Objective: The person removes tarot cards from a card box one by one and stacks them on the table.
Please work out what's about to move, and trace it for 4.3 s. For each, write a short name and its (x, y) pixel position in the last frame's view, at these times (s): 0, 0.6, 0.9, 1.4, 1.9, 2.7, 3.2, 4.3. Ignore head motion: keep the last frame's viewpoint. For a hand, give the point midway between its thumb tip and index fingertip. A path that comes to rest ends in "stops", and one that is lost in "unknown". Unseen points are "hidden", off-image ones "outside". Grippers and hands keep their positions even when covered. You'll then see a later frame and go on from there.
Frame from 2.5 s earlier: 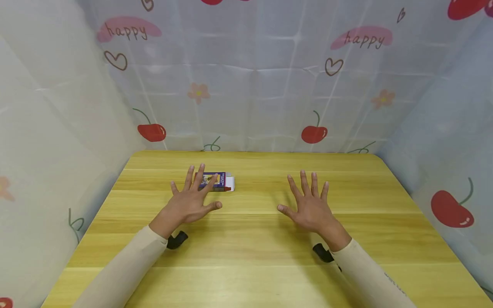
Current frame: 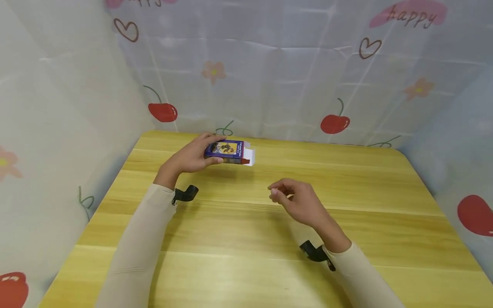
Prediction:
white tarot card with dark red robed figure: hidden hidden hidden hidden (249, 151) (251, 148) (259, 148) (269, 152)
right hand: (272, 191) (256, 146) (252, 154) (247, 162) (255, 161) (263, 153) (276, 150) (290, 147)

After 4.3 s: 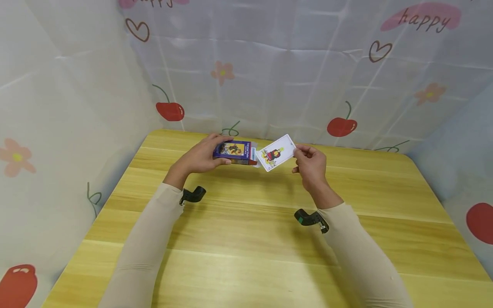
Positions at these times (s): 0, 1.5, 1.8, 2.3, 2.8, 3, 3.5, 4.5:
white tarot card with dark red robed figure: (276, 153) (307, 183) (308, 187) (308, 189) (307, 191) (307, 191) (307, 191) (291, 200)
right hand: (297, 149) (315, 166) (316, 172) (315, 173) (316, 173) (316, 172) (316, 173) (303, 177)

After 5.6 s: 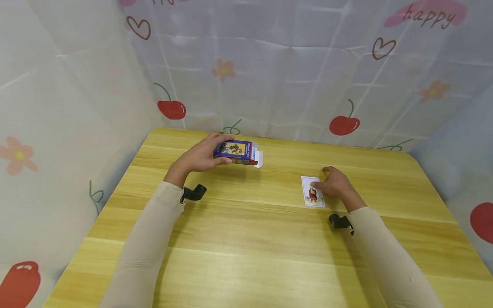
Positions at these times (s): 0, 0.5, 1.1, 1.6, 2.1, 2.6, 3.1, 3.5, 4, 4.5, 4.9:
tarot card with red and yellow juggler: hidden hidden hidden hidden hidden (259, 153) (261, 151) (269, 152) (291, 161) (308, 179) (312, 187)
right hand: (321, 177) (321, 173) (271, 153) (259, 156) (257, 160) (269, 160) (273, 155) (289, 150) (308, 152) (316, 162) (322, 169)

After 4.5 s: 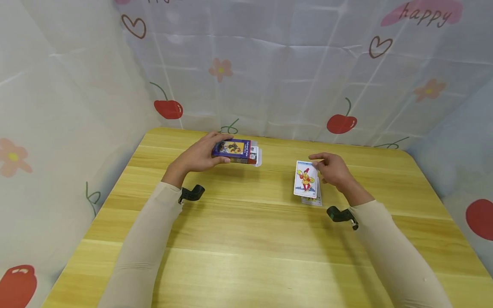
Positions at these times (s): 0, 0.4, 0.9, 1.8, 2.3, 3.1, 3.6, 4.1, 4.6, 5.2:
tarot card with red and yellow juggler: (306, 180) (310, 187) stops
tarot card with gray-blue illustration: hidden hidden hidden hidden hidden (257, 153) (259, 154) (260, 151) (265, 150) (282, 159)
right hand: (314, 161) (320, 168) (321, 172) (314, 162) (272, 151) (263, 153) (268, 152) (272, 149) (282, 147) (301, 151)

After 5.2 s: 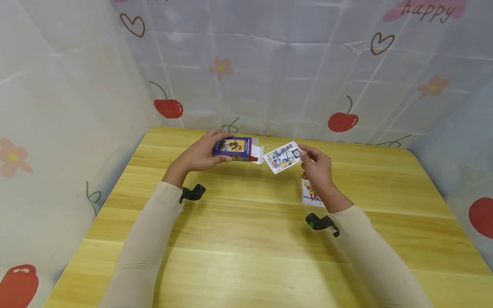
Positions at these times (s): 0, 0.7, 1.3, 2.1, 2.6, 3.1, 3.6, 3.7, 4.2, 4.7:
tarot card with gray-blue illustration: (283, 157) (311, 178) (311, 188) (311, 189) (313, 184) stops
right hand: (302, 149) (315, 161) (318, 171) (317, 173) (312, 168) (269, 148) (255, 151) (254, 152) (260, 154) (267, 153)

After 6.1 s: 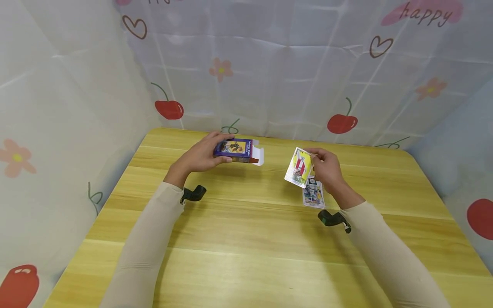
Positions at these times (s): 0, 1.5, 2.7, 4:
yellow tarot card with red figure: (300, 168) (313, 190) (314, 185) (314, 185)
right hand: (311, 153) (320, 176) (269, 156) (267, 159)

